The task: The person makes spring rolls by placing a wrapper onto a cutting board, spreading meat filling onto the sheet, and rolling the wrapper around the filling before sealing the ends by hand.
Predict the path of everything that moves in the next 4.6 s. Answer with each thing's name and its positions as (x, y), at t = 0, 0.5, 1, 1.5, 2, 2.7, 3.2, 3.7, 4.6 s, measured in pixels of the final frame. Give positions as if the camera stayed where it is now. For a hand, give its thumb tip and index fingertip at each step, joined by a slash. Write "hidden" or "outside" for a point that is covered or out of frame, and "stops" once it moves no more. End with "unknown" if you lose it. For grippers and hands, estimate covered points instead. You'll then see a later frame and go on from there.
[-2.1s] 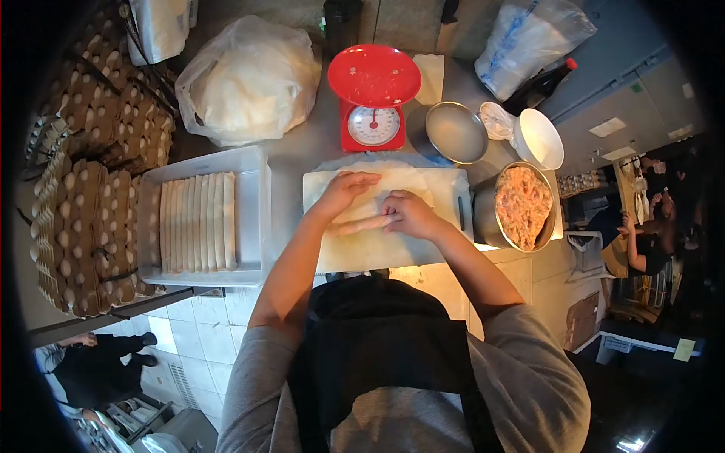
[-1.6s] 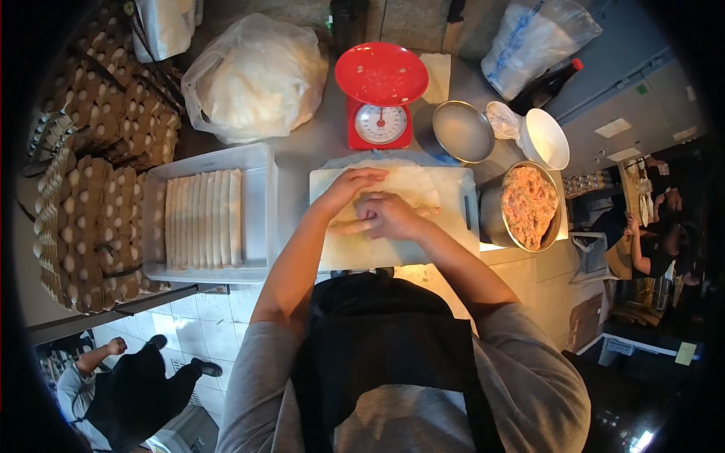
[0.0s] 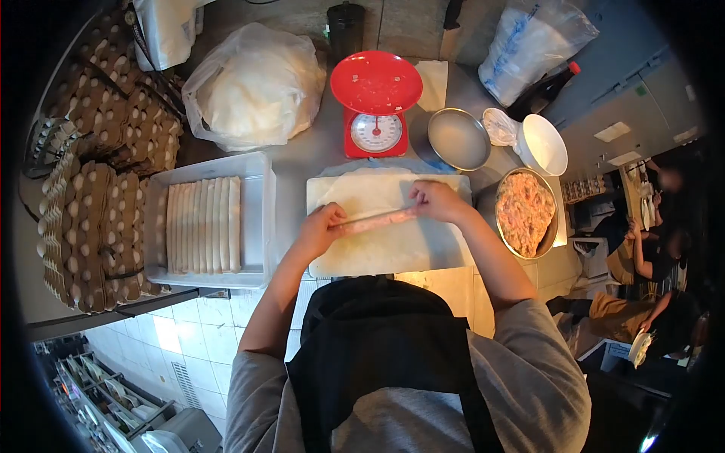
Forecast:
spring roll (wrapper with meat filling): (377, 221) (378, 218) (375, 188) (380, 237) (379, 219) (380, 224) (366, 225) (372, 223) (386, 225)
left hand: (345, 232)/(341, 212) (369, 248)/(371, 218) (364, 213)/(369, 193) (347, 249)/(350, 239) (366, 235)/(371, 216) (347, 240)/(344, 211) (347, 240)/(340, 209) (346, 241)/(336, 208) (353, 241)/(353, 217)
right hand: (412, 215)/(414, 198) (395, 247)/(387, 214) (390, 211)/(384, 192) (417, 242)/(412, 231) (396, 231)/(392, 214) (429, 174)/(443, 154) (382, 229)/(390, 206) (352, 227)/(355, 205) (418, 229)/(421, 212)

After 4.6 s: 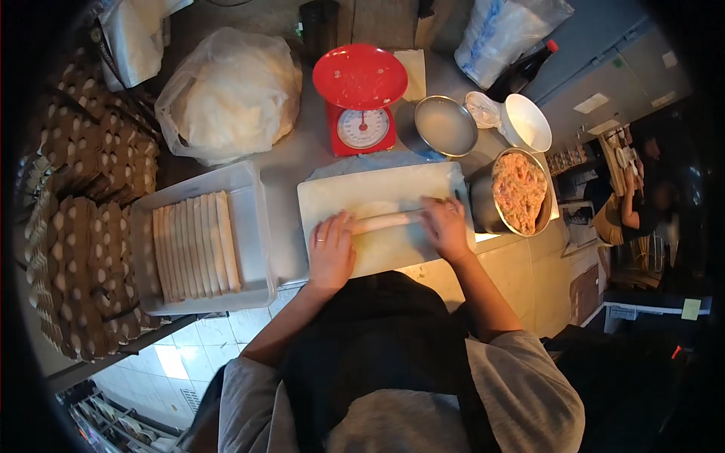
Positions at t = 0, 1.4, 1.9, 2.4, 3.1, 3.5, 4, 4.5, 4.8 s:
spring roll (wrapper with meat filling): (386, 221) (354, 214) (398, 233) (403, 235) (400, 238) (368, 210) (398, 210) (372, 214) (384, 227)
left hand: (354, 242)/(352, 217) (388, 198)/(370, 212) (424, 222)/(403, 221) (431, 232)/(413, 232) (431, 240)/(418, 236) (404, 190)/(385, 201) (356, 231)/(361, 213) (405, 219)/(387, 220) (409, 226)/(397, 225)
right hand: (419, 221)/(419, 204) (385, 238)/(386, 212) (397, 272)/(391, 228) (443, 279)/(411, 228) (425, 268)/(420, 243) (412, 209)/(391, 182) (438, 213)/(426, 196) (391, 258)/(389, 222) (394, 259)/(391, 223)

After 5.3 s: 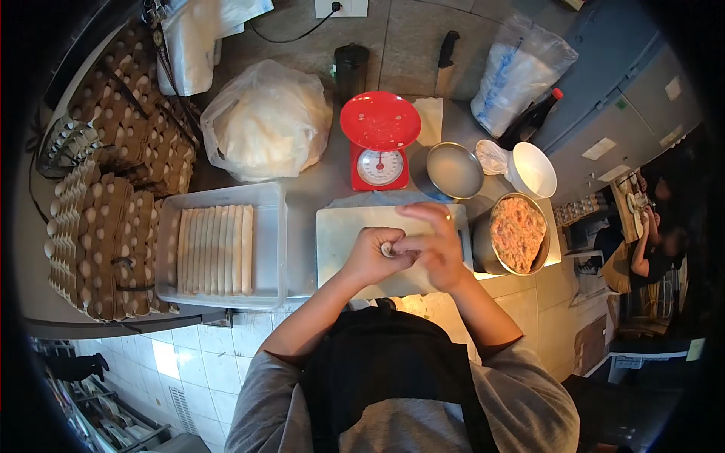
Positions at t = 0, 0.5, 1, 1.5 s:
left hand: (410, 258)/(397, 258) (411, 248)/(395, 248) (413, 237)/(398, 242) (355, 214)/(347, 211)
right hand: (411, 260)/(399, 247) (406, 272)/(397, 246) (380, 278)/(388, 252) (405, 271)/(403, 237)

